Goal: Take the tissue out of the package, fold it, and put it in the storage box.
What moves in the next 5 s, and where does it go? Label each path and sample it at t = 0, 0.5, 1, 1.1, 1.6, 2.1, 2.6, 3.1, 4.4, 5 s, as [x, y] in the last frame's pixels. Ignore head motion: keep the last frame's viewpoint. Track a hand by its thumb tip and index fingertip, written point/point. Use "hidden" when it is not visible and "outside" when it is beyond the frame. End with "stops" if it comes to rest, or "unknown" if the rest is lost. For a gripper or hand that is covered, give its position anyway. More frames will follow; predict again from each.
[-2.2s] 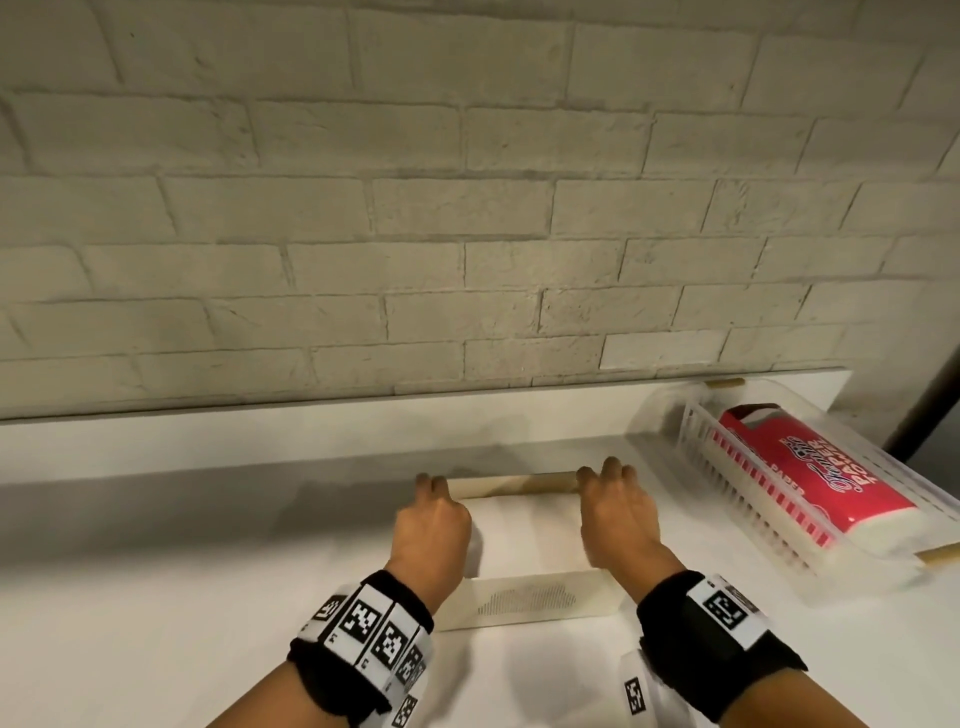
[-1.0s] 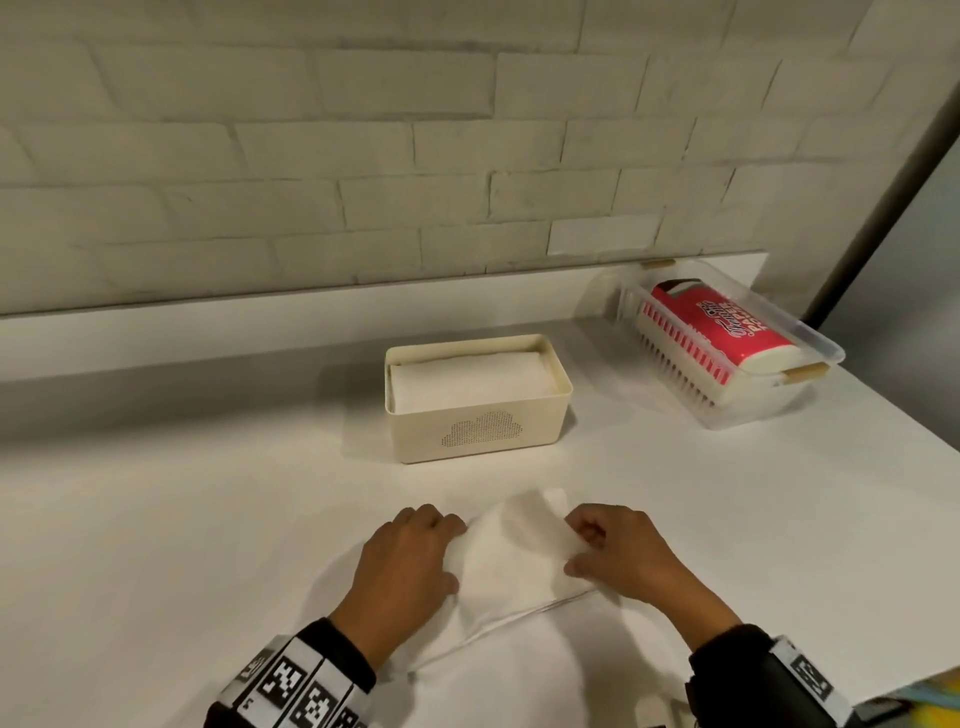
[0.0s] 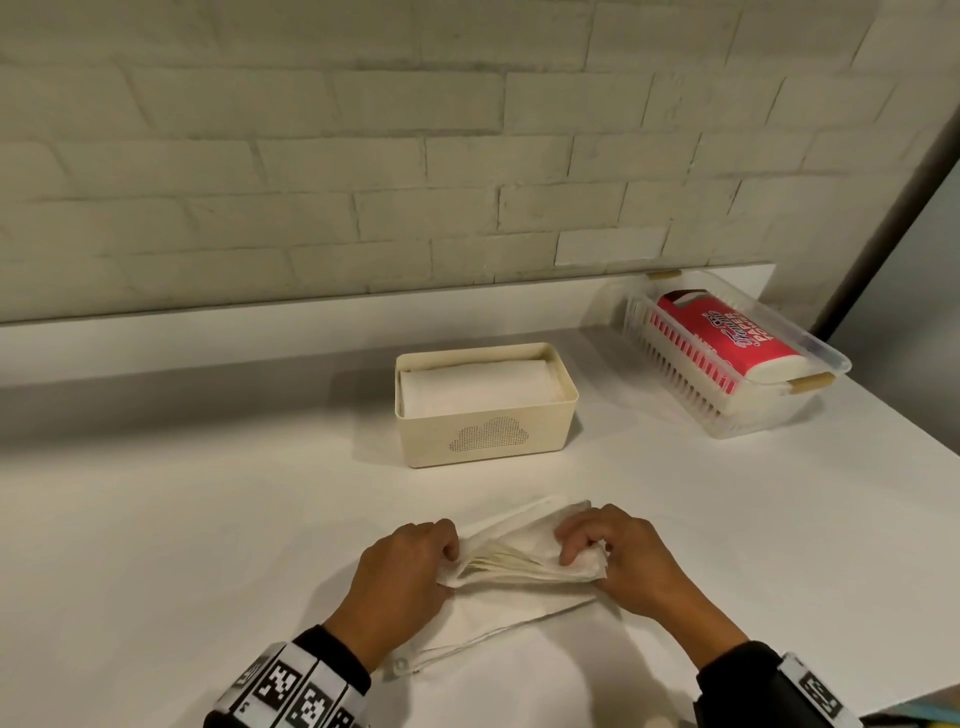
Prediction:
folded white tissues: [521, 552] [519, 543] [479, 444] [478, 426] [479, 365] [482, 371] [483, 372] [476, 380] stops
folded white tissues: [507, 614] [507, 614] [507, 614] [507, 614] [507, 614] [507, 614] [507, 614] [507, 614] [500, 579] [494, 520]
left hand: [449, 560]/[458, 537] [452, 555]/[449, 552] [409, 434]/[380, 399] [409, 418]/[386, 379] [407, 366]/[424, 360] [411, 380]/[414, 373] [411, 394]/[411, 392] [469, 556]/[453, 494] [451, 587]/[446, 567] [422, 512]/[412, 494]
right hand: [577, 571]/[550, 565] [612, 542]/[590, 528] [552, 424]/[573, 368] [552, 408]/[561, 355] [549, 357]/[537, 356] [555, 372]/[543, 348] [560, 388]/[553, 366] [547, 529]/[557, 487] [568, 535]/[571, 514] [560, 495]/[562, 477]

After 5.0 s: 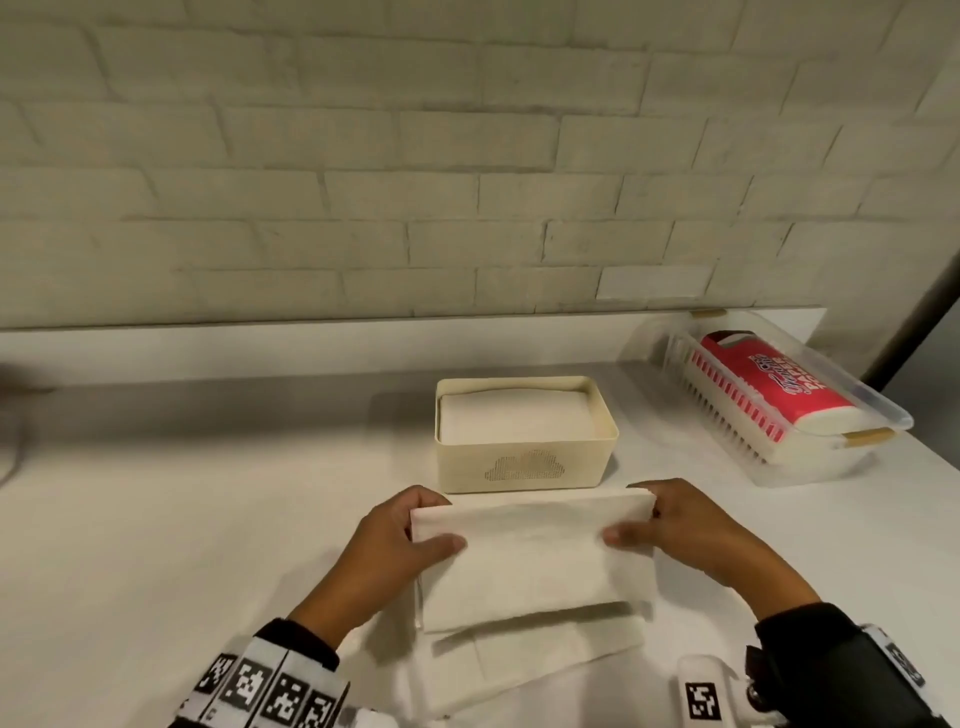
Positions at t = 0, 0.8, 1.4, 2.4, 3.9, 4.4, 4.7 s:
folded white tissues: [533, 557] [514, 550] [512, 487] [547, 416] [521, 415] stops
left hand: [460, 542]/[451, 522] [459, 533]/[454, 527] [471, 436]/[479, 424] [538, 363]/[539, 357] [451, 394]/[446, 365] [509, 455]/[516, 446] [501, 560]/[517, 523]
right hand: [599, 536]/[601, 517] [568, 528]/[565, 514] [561, 500]/[554, 484] [590, 469]/[538, 456] [585, 403]/[589, 405] [575, 427]/[572, 403] [515, 546]/[522, 507]

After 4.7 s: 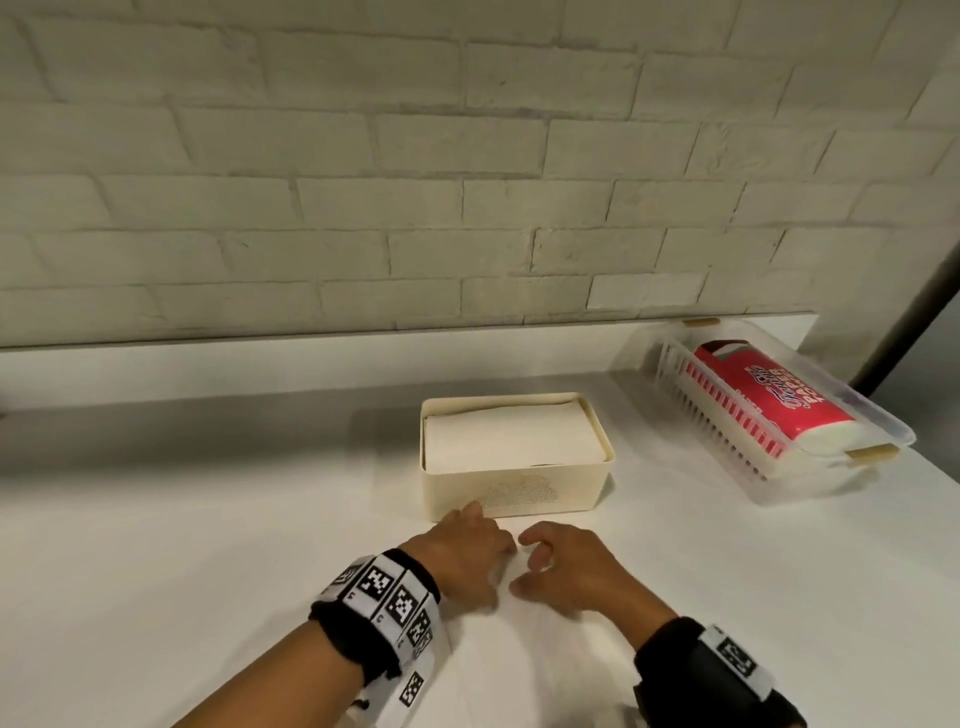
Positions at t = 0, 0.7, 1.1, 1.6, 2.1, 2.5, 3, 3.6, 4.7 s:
folded white tissues: [518, 638] [522, 569] [520, 634] [517, 682] [517, 693] [515, 694] [516, 691] [522, 687] [535, 507]
left hand: [494, 598]/[510, 554] [493, 575]/[477, 573] [464, 638]/[453, 641] [442, 685]/[437, 668] [454, 695]/[445, 643] [452, 669]/[449, 646] [465, 679]/[465, 641] [462, 679]/[488, 636] [457, 489]/[457, 476]
right hand: [508, 583]/[515, 537] [549, 547]/[558, 542] [583, 572]/[591, 575] [580, 643]/[616, 644] [566, 642]/[565, 563] [547, 645]/[531, 596] [542, 637]/[532, 598] [570, 657]/[564, 652] [599, 491]/[602, 468]

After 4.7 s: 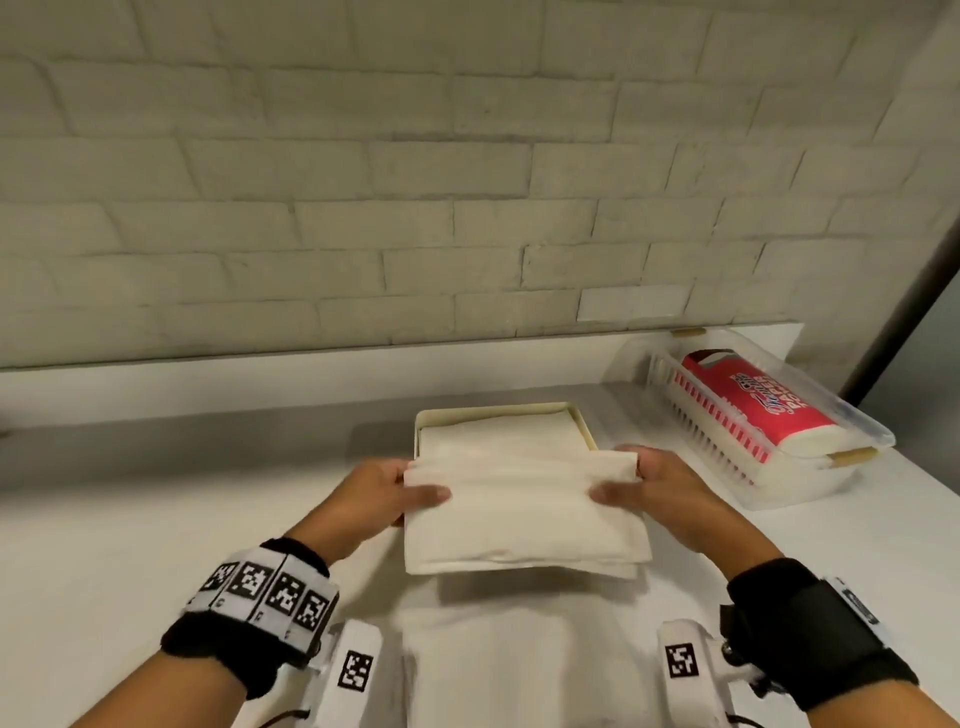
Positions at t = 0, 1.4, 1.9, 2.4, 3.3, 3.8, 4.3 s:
folded white tissues: [523, 512] [503, 440] stops
left hand: [449, 496]/[449, 484] [479, 445]/[488, 435] [469, 454]/[478, 453] [448, 465]/[443, 451] [474, 676]/[481, 606] [466, 654]/[478, 622] [456, 633]/[488, 614]
right hand: [585, 496]/[588, 474] [522, 468]/[514, 442] [527, 462]/[524, 459] [561, 462]/[561, 449] [585, 651]/[586, 575] [587, 648]/[572, 571] [625, 648]/[601, 661]

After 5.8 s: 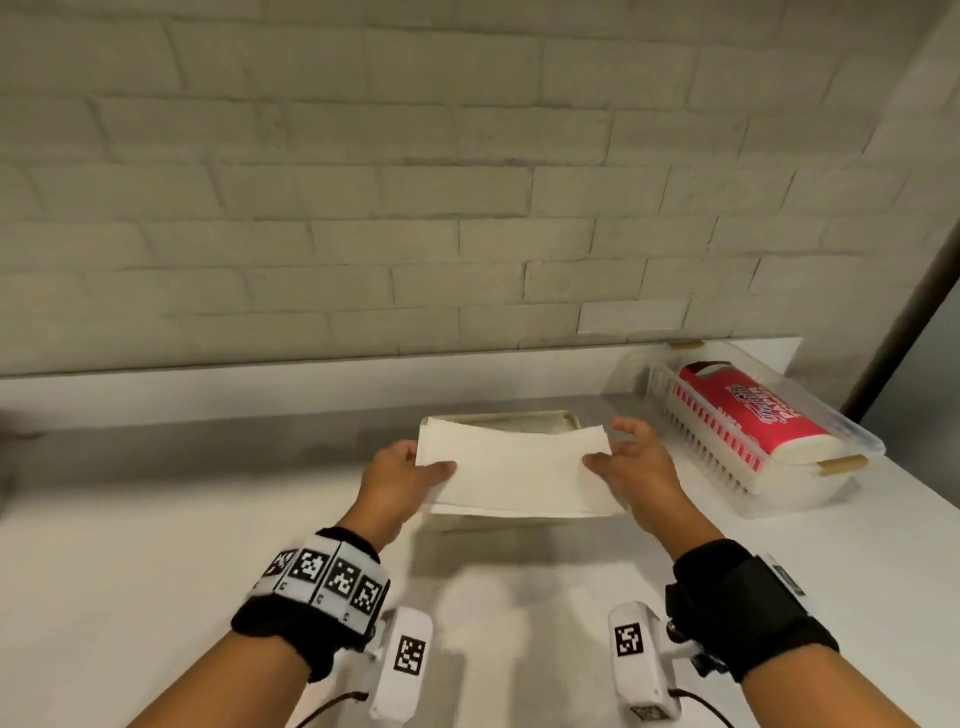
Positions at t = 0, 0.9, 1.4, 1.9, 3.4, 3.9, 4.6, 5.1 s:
folded white tissues: [518, 471] [506, 439] [508, 437] [500, 442] [500, 442] hidden hidden hidden
folded white tissues: hidden [546, 612] [546, 612] [532, 664] [514, 497] [506, 425] [501, 447] [507, 440]
left hand: [451, 464]/[441, 457] [445, 458]/[454, 441] [444, 453]/[456, 433] [481, 682]/[486, 603] [437, 488]/[410, 469] [432, 410]/[433, 402] [438, 429]/[431, 417] [440, 473]/[444, 424]
right hand: [582, 456]/[605, 421] [580, 452]/[549, 434] [579, 447]/[565, 422] [578, 644]/[575, 580] [591, 475]/[603, 445] [566, 414]/[576, 390] [561, 432]/[568, 394] [448, 471]/[449, 442]

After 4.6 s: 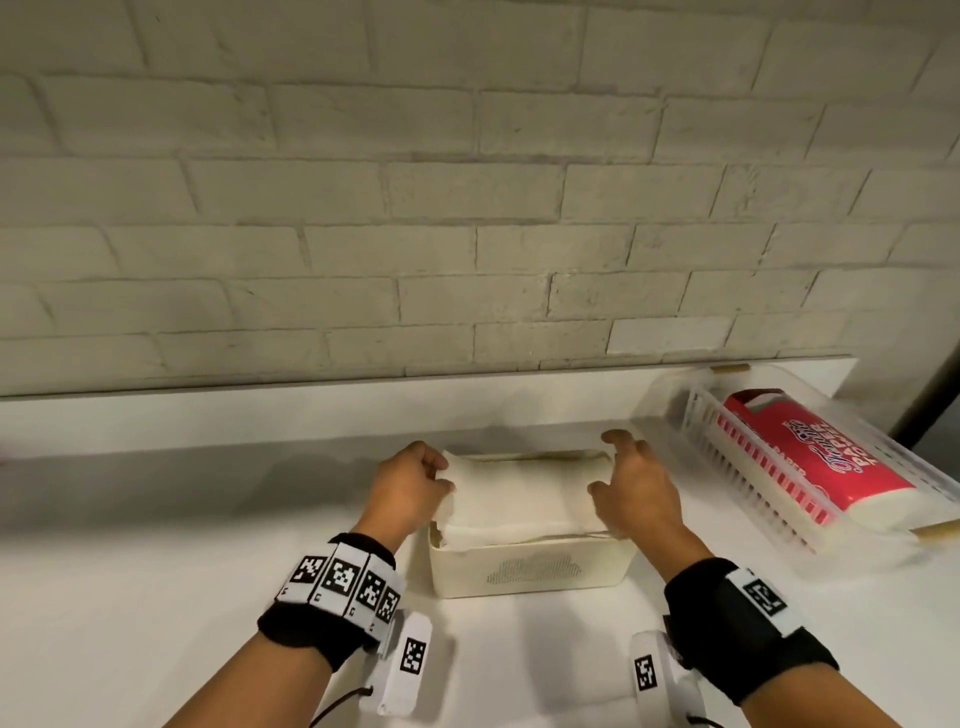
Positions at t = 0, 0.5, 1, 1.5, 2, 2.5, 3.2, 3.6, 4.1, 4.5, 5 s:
left hand: [451, 477]/[444, 462] [455, 536]/[459, 471] [444, 536]/[454, 479] [432, 511]/[461, 481] [437, 466]/[453, 450] [478, 512]/[489, 492] [446, 509]/[466, 486] [509, 656]/[503, 619] outside/[527, 715] outside outside
right hand: [597, 481]/[604, 434] [464, 533]/[465, 492] [476, 496]/[488, 517] [478, 554]/[473, 552] [526, 492]/[524, 488] [592, 528]/[604, 510] [610, 519]/[597, 509] [657, 663]/[653, 625] outside/[643, 684] outside/[624, 704] outside

